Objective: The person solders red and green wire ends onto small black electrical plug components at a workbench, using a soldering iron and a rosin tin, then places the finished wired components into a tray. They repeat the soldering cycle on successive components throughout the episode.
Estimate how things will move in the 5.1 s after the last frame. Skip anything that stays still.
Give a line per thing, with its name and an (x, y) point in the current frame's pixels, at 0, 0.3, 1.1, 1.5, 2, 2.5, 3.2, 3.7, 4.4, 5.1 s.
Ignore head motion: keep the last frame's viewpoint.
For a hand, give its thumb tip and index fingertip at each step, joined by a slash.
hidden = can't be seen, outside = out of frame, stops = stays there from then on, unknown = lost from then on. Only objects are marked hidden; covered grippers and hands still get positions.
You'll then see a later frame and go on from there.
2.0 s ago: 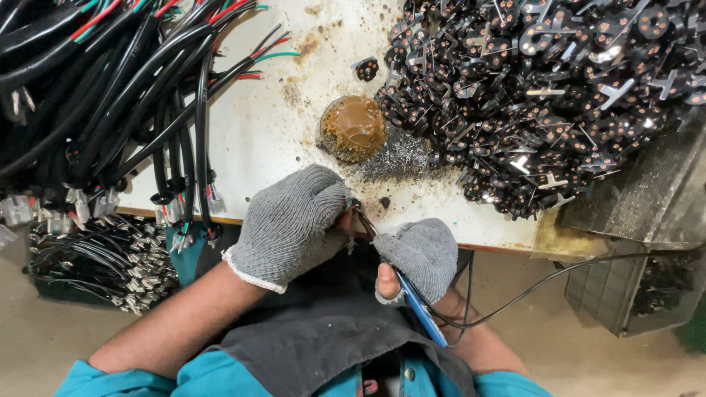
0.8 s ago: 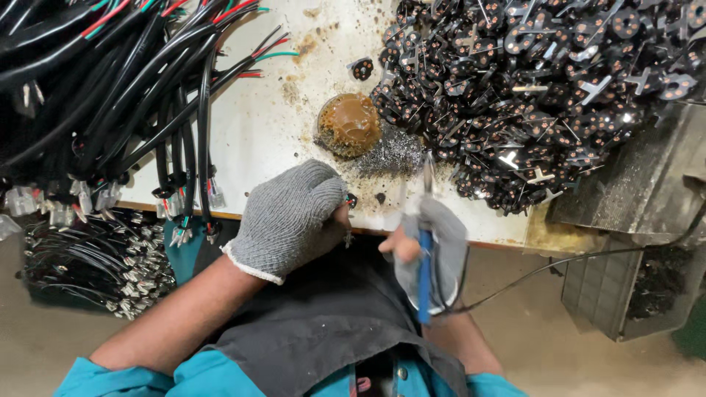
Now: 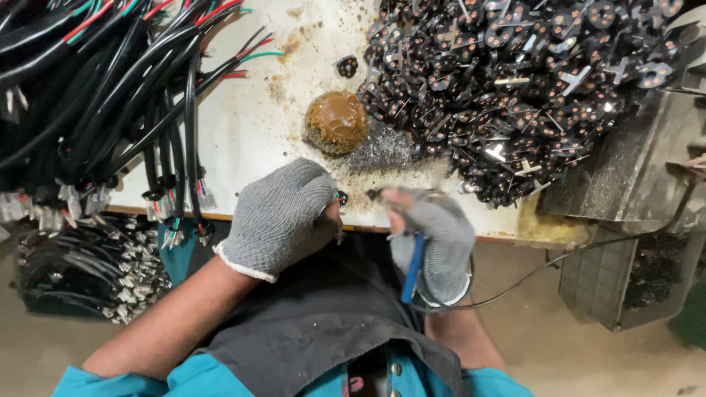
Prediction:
blue-handled soldering iron: (419, 240) (440, 211) (421, 228) (388, 233) (387, 241) (413, 246) (380, 234) (397, 221) (404, 234) (419, 243)
black cable with red and green wires: (332, 200) (333, 200) (335, 202) (336, 202) hidden hidden (296, 223) hidden hidden hidden
black cable with red and green wires: (190, 127) (190, 127) (190, 127) (190, 127) (190, 127) (190, 127) (190, 127) (191, 131) (193, 137) (330, 245)
left hand: (334, 204)/(325, 198) (333, 203)/(327, 198) (335, 206)/(325, 199) (336, 204)/(324, 201) (336, 203)/(326, 201) (336, 201)/(327, 197) (296, 242)/(293, 208) unknown
right hand: (388, 212)/(395, 205) (380, 191)/(426, 187) (371, 209)/(401, 199) (362, 200)/(364, 197) (376, 217)/(367, 209) (370, 218)/(375, 201) (352, 213)/(349, 195) (379, 198)/(381, 186) (359, 210)/(368, 187) (361, 241)/(355, 233)

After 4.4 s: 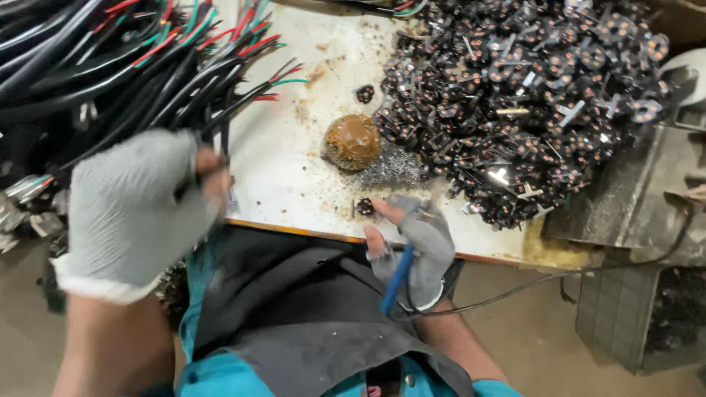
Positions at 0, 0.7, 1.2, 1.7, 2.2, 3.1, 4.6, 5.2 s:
blue-handled soldering iron: (409, 249) (424, 260) (435, 255) (429, 253) (410, 235) (408, 263) (407, 286) (394, 298)
black cable with red and green wires: (224, 149) (339, 256) (331, 244) (305, 227) (288, 155) (334, 215) (347, 219) (346, 219)
left hand: (245, 186)/(232, 166) (358, 265)/(363, 233) (357, 256)/(354, 247) (340, 224)/(330, 221) (321, 162)/(306, 159) (344, 225)/(337, 217) (348, 230)/(339, 213) (349, 232)/(340, 217)
right hand: (368, 225)/(378, 203) (369, 255)/(363, 247) (377, 252)/(382, 247) (382, 231)/(406, 228) (378, 213)/(385, 204) (384, 271)/(397, 235) (380, 267)/(381, 248) (379, 263)/(374, 249)

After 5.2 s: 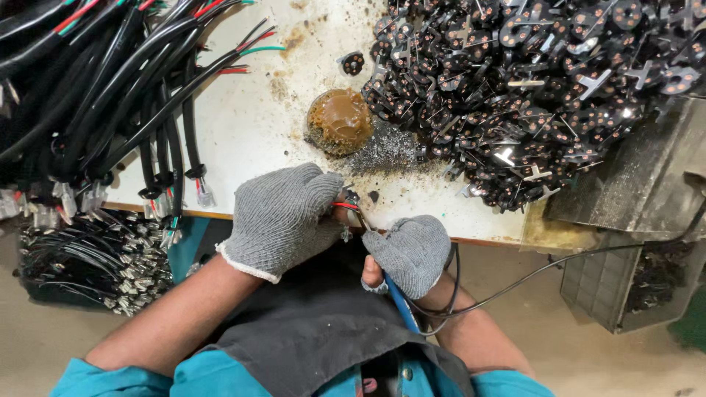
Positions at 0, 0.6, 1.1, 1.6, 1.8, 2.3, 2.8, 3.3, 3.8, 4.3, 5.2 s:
blue-handled soldering iron: (389, 281) (415, 239) (408, 218) (414, 238) (422, 222) (414, 215) (422, 230) (418, 230) (421, 227) (416, 234) (381, 226)
black cable with red and green wires: (338, 204) (337, 201) (338, 202) (339, 204) (340, 204) (339, 201) (324, 226) (324, 220) (278, 138) (285, 203) (296, 198)
small round black plug component: (350, 197) (352, 195) (353, 197) (354, 197) (354, 197) (352, 191) (353, 195) (338, 192) (297, 89) (309, 125) (329, 188)
left hand: (341, 219)/(330, 204) (340, 209)/(333, 194) (340, 210)/(332, 199) (341, 218)/(334, 199) (341, 216)/(333, 199) (346, 212)/(336, 194) (345, 239)/(336, 226) (337, 242)/(328, 237) (310, 146)/(293, 145) (307, 192)/(293, 191) (317, 209)/(306, 199)
right hand: (373, 246)/(367, 232) (386, 237)/(408, 202) (370, 208)/(380, 198) (378, 235)/(391, 216) (386, 220)/(415, 192) (349, 204)/(360, 202) (359, 227)/(366, 224) (364, 224)/(393, 215) (368, 201)/(379, 200) (358, 213)/(382, 200) (334, 216)/(349, 187)

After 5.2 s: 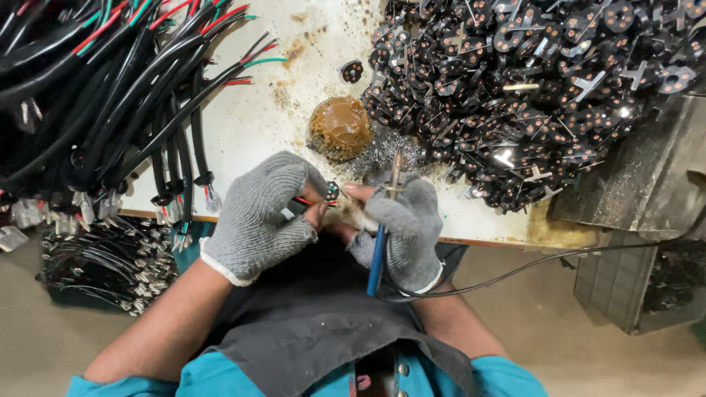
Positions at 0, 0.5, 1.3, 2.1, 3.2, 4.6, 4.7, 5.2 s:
blue-handled soldering iron: (383, 228) (373, 226) (382, 223) (381, 226) (382, 278) (391, 279) (402, 266) (455, 195)
black cable with red and green wires: (300, 202) (308, 213) (317, 206) (321, 204) (333, 205) stops
small round black plug component: (331, 192) (342, 199) (340, 199) (341, 197) stops
left hand: (321, 213)/(310, 203) (332, 223)/(321, 212) (332, 217)/(325, 201) (333, 207)/(325, 197) (338, 211)/(328, 203) (339, 212)/(331, 199) (338, 207)/(333, 197) (337, 203)/(329, 199)
right hand: (338, 219)/(351, 190) (341, 210)/(358, 206) (335, 213)/(349, 191) (338, 224)/(356, 193) (365, 255)/(367, 237) (365, 251)/(367, 246) (376, 239)/(386, 240) (417, 164)/(456, 172)

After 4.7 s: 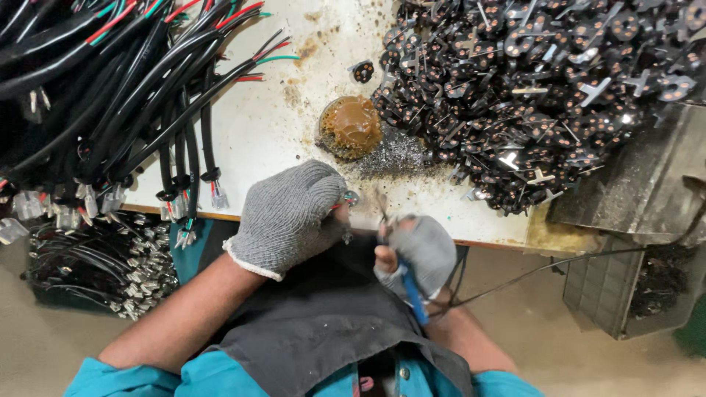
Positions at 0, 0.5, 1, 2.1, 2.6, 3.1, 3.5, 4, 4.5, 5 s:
blue-handled soldering iron: (404, 267) (459, 196) (428, 225) (392, 242) (433, 239) (386, 241) (427, 249) (392, 223) (418, 244) (428, 245)
black cable with red and green wires: (336, 206) (337, 204) (336, 205) (340, 204) (339, 201) (340, 202) (304, 215) hidden hidden hidden
black cable with red and green wires: (185, 116) (185, 116) (185, 116) (185, 116) (185, 116) (185, 116) (185, 116) (185, 116) (195, 141) (321, 239)
small round black plug component: (350, 198) (350, 197) (351, 198) (353, 199) (353, 196) (353, 194) (360, 188) hidden hidden hidden
small round black plug component: hidden (438, 171) (378, 208) (369, 197) stops
left hand: (342, 206)/(337, 197) (341, 203)/(333, 199) (341, 205)/(334, 199) (345, 205)/(333, 200) (344, 202)/(335, 196) (341, 204)/(335, 198) (285, 228)/(272, 216) (339, 228)/(330, 208) (218, 141)/(199, 137) (318, 278)/(324, 246)
right hand: (378, 239)/(389, 241) (422, 165)/(462, 173) (388, 207)/(418, 204) (379, 218)/(375, 219) (385, 212)/(410, 208) (375, 206)/(366, 198) (382, 215)/(402, 215) (371, 205)/(373, 178) (372, 213)/(388, 190) (366, 239)/(371, 233)

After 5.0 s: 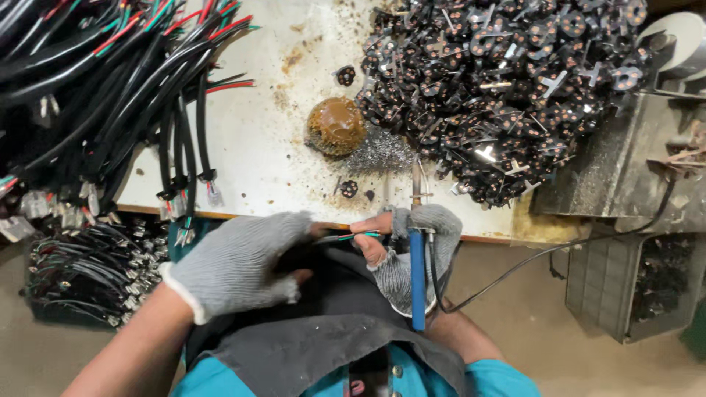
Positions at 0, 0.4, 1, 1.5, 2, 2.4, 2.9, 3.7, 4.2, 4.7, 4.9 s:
blue-handled soldering iron: (417, 238) (422, 241) (417, 235) (417, 229) (412, 217) (394, 217) (378, 228) (391, 269) (379, 278) (392, 271) (388, 268)
black cable with red and green wires: (314, 236) (322, 235) (314, 232) (316, 230) (283, 159) (279, 141) (301, 199) (329, 209) (333, 209) stops
small round black plug component: (349, 189) (349, 189) (349, 189) (349, 189) (349, 189) (347, 170) (346, 191) (344, 183) (339, 181) (334, 187) (334, 187)
left hand: (312, 273)/(317, 241) (345, 247)/(337, 237) (340, 241)/(334, 234) (342, 244)/(334, 232) (317, 164)/(303, 165) (312, 147)/(298, 143) (321, 202)/(314, 195) (329, 220)/(321, 204) (333, 217)/(324, 203) (335, 212)/(329, 200) (336, 213)/(330, 200)
right hand: (358, 234)/(363, 229) (362, 231)/(367, 224) (358, 237)/(376, 230) (358, 237)/(369, 231) (366, 197)/(380, 196) (357, 195)/(368, 189) (339, 219)/(359, 200) (366, 252)/(366, 236) (363, 260)/(361, 244) (368, 255)/(367, 239) (367, 253)/(367, 234)

